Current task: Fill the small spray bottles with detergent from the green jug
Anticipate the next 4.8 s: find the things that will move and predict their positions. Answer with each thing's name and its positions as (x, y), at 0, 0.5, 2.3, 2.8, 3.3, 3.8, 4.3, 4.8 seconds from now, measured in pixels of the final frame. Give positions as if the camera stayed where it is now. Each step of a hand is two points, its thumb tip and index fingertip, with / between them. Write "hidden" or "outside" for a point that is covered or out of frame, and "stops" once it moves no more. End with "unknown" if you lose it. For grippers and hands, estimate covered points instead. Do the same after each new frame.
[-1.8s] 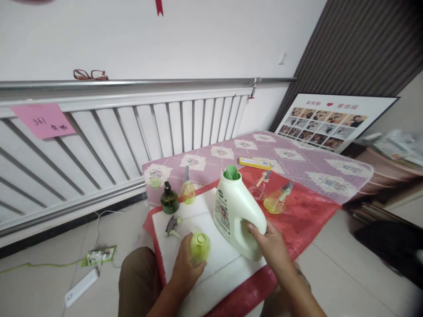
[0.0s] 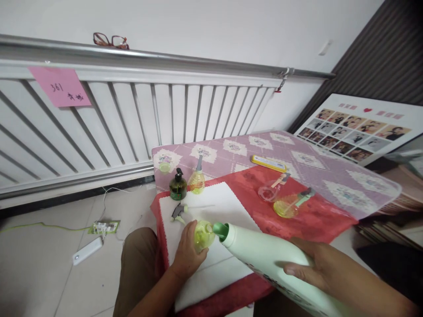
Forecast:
pale green detergent jug: (281, 262) (282, 262) hidden hidden (280, 241) (278, 237) stops

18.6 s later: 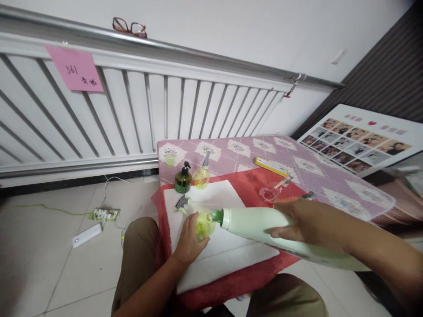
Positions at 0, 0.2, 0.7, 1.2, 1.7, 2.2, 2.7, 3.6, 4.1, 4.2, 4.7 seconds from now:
pale green detergent jug: (283, 232) (283, 232) (283, 232) (283, 232) (283, 233) (284, 237) (266, 198) (255, 203) stops
left hand: (204, 236)/(197, 213) (204, 236)/(197, 213) (204, 236)/(197, 213) (204, 236)/(197, 214) (204, 237)/(198, 213) (203, 237)/(197, 213) (204, 239)/(198, 215) (204, 238)/(196, 213) (203, 230)/(195, 212) (201, 229)/(194, 212) (185, 211)/(183, 202)
right hand: (273, 229)/(283, 227) (272, 229)/(282, 227) (272, 228)/(282, 226) (272, 230)/(282, 227) (272, 230)/(283, 228) (277, 229)/(277, 226) (281, 197)/(281, 201) (259, 213)/(263, 215) stops

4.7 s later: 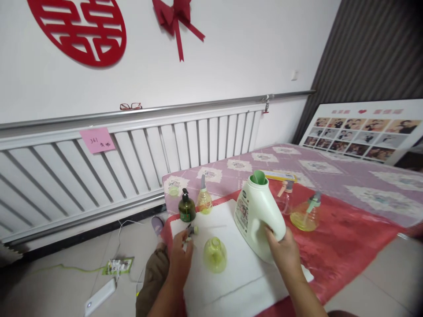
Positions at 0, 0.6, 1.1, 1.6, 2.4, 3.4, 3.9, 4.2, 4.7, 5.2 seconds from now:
grey trigger spray head: (189, 232) (190, 231) (172, 222) (161, 209) (189, 209) (209, 219) (214, 230) (213, 228) (213, 230) (216, 231)
left hand: (189, 241)/(187, 232) (191, 234)/(188, 232) (175, 223)/(172, 215) (163, 212)/(162, 199) (190, 211)/(197, 202) (207, 221)/(214, 216) (210, 232)/(216, 227) (208, 231)/(213, 228) stops
right hand: (265, 226)/(271, 228) (266, 227)/(271, 228) (266, 227)/(272, 228) (265, 227)/(270, 228) (266, 228)/(271, 230) (265, 227)/(270, 229) (265, 227)/(270, 228) (265, 227)/(270, 227) (264, 226)/(268, 225) (227, 247)/(231, 237)

